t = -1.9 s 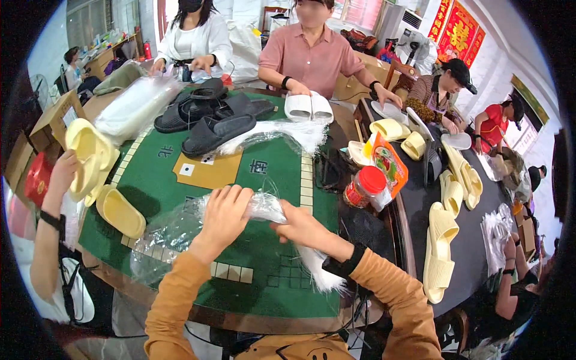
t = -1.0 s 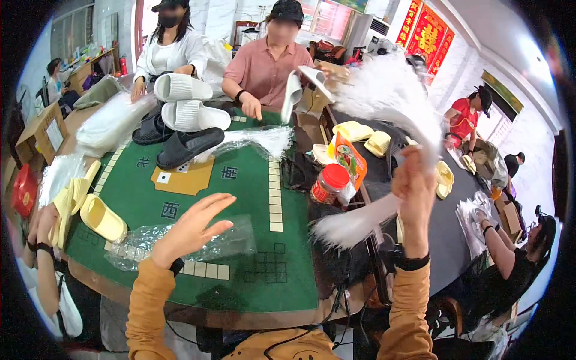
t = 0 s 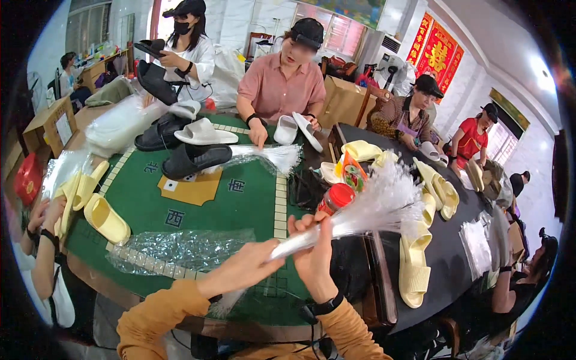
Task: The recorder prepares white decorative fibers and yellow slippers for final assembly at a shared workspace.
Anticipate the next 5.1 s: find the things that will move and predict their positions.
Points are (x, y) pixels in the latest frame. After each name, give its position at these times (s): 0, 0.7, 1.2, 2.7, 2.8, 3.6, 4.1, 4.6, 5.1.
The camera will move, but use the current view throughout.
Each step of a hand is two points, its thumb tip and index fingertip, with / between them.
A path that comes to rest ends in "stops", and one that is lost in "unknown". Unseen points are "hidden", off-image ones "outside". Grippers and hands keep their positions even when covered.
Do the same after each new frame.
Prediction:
bundle of white plastic fibers: (292, 244) (257, 253) (266, 252) (264, 233) (258, 231) (236, 224) (227, 222) (230, 225) (223, 227)
left hand: (285, 263)/(281, 252) (246, 256)/(248, 248) (238, 243)/(246, 231) (242, 209)/(245, 206) (228, 205)/(232, 202) (210, 204)/(213, 203) (186, 201)/(191, 200) (184, 201)/(189, 202) (180, 204)/(184, 205)
right hand: (331, 218)/(316, 217) (274, 255)/(263, 223) (257, 264)/(261, 259) (273, 222)/(267, 221) (278, 226)/(274, 226) (255, 241)/(248, 232) (308, 287)/(303, 277) (278, 307)/(271, 299) (259, 267)/(265, 267)

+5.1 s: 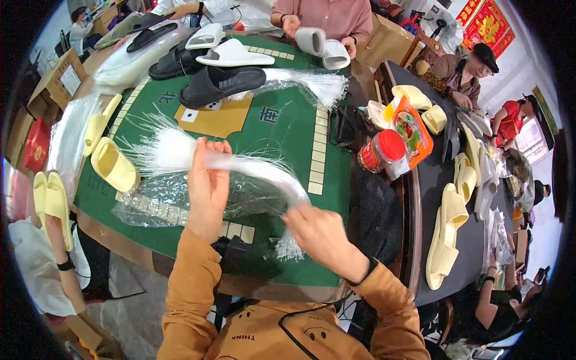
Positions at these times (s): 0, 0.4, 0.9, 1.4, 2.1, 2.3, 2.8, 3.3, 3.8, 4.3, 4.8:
bundle of white plastic fibers: (252, 167) (249, 170) (254, 170) (258, 166) (255, 175) (245, 185) (249, 164) (258, 167) (265, 171) (284, 154) (357, 155)
left hand: (199, 139)/(205, 140) (188, 140)/(194, 143) (198, 140)/(205, 143) (219, 140)/(227, 142) (196, 144)/(203, 151) (184, 140)/(193, 147) (177, 140)/(188, 146) (203, 144)/(210, 145) (217, 141)/(225, 135) (246, 132)/(274, 127) (332, 137)/(356, 120)
right hand: (291, 220)/(299, 220) (340, 217)/(342, 209) (306, 164)/(308, 160) (383, 96)/(371, 98) (316, 155)/(311, 129) (290, 208)/(285, 195) (323, 211)/(312, 199) (313, 141)/(307, 127) (307, 184)/(301, 173) (273, 170)/(262, 105) (346, 170)/(315, 105)

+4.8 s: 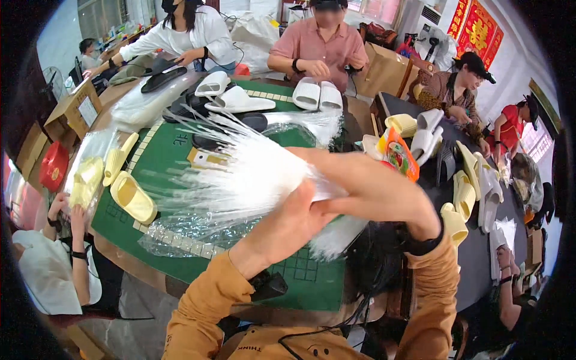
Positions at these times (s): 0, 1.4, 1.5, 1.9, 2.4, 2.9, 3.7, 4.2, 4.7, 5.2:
bundle of white plastic fibers: (331, 189) (371, 217) (372, 222) (348, 239) (348, 233) (352, 234) (352, 223) (349, 236) (349, 227) (342, 229)
clear plastic sleeve bag: (212, 236) (212, 236) (212, 236) (185, 235) (175, 235) (183, 233) (187, 228) (182, 241) (186, 220) (186, 237)
left hand: (303, 177)/(336, 159) (305, 237)/(294, 225) (295, 227)/(281, 228) (226, 225)/(226, 218) (219, 223)/(213, 195) (241, 224)/(237, 194) (243, 234)/(249, 204) (239, 232)/(234, 199) (240, 239)/(252, 211) (242, 236)/(249, 207)
right hand: (324, 202)/(294, 153) (347, 202)/(344, 186) (348, 209)/(344, 195) (314, 241)/(300, 220) (316, 236)/(302, 217) (332, 232)/(310, 214) (325, 225)/(311, 209) (326, 233)/(300, 220) (322, 225)/(307, 211) (324, 226)/(308, 213)

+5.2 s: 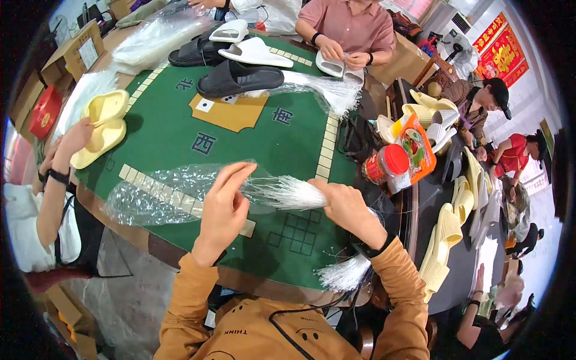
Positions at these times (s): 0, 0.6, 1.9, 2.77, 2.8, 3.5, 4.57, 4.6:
clear plastic sleeve bag: (180, 193) (191, 184) (207, 177) (211, 163) (211, 164) (211, 159) (207, 178) (207, 178)
left hand: (241, 198)/(255, 165) (263, 194)/(271, 169) (262, 200)/(282, 161) (264, 201)/(289, 172) (263, 203)/(288, 175) (237, 181)/(234, 159) (271, 206)/(282, 177) (272, 207)/(284, 179)
right hand: (327, 199)/(314, 182) (321, 203)/(311, 186) (315, 198)/(299, 175) (310, 199)/(293, 180) (311, 198)/(294, 178) (311, 198)/(295, 171) (306, 196)/(294, 165) (307, 195)/(295, 165)

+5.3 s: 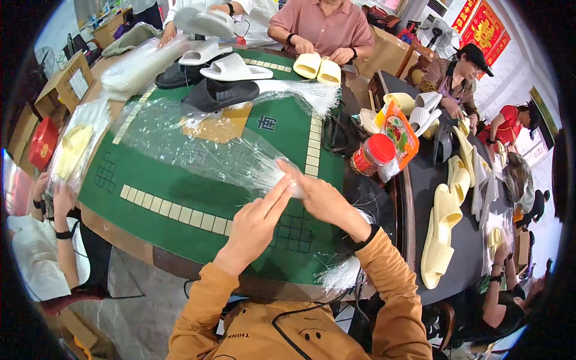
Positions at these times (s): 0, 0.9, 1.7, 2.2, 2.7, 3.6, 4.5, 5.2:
bundle of white plastic fibers: (331, 203) (353, 224) (349, 250) (336, 230) (302, 223) (278, 219) hidden (251, 246)
clear plastic sleeve bag: (203, 144) (219, 182) (227, 215) (216, 194) (196, 193) (181, 186) hidden (214, 215)
left hand: (269, 213)/(290, 185) (269, 243)/(276, 219) (270, 248)/(274, 230) (242, 227)/(258, 214) (234, 221)/(219, 192) (225, 209)/(213, 188) (244, 216)/(240, 187) (225, 234)/(233, 231)
right hand: (304, 193)/(285, 163) (325, 206)/(302, 168) (301, 269)/(286, 213) (276, 230)/(271, 200) (249, 240)/(237, 214) (307, 239)/(310, 231) (284, 249)/(287, 237) (295, 286)/(312, 229)

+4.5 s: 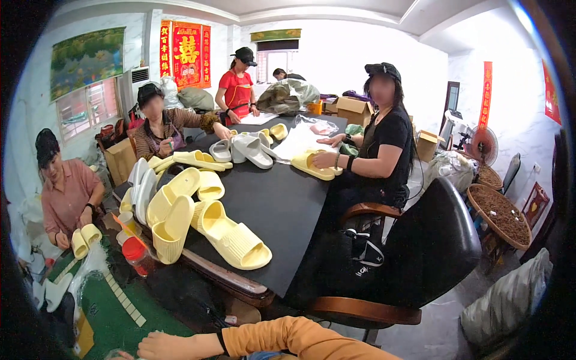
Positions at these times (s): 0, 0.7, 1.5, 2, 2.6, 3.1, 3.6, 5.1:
bundle of white plastic fibers: hidden outside outside (139, 359) outside (156, 356) (165, 348) outside
clear plastic sleeve bag: hidden outside (124, 354) (118, 350) (127, 348) (134, 343) (134, 336) outside
left hand: outside/(115, 356) outside outside/(147, 359) outside/(154, 349) outside/(172, 351) outside/(174, 343) outside/(185, 349) (199, 358)/(188, 355)
right hand: outside/(148, 356) outside/(144, 339) outside/(151, 359) (175, 350)/(153, 322) outside/(163, 352) outside/(186, 351) (205, 346)/(185, 334) (205, 342)/(192, 325)

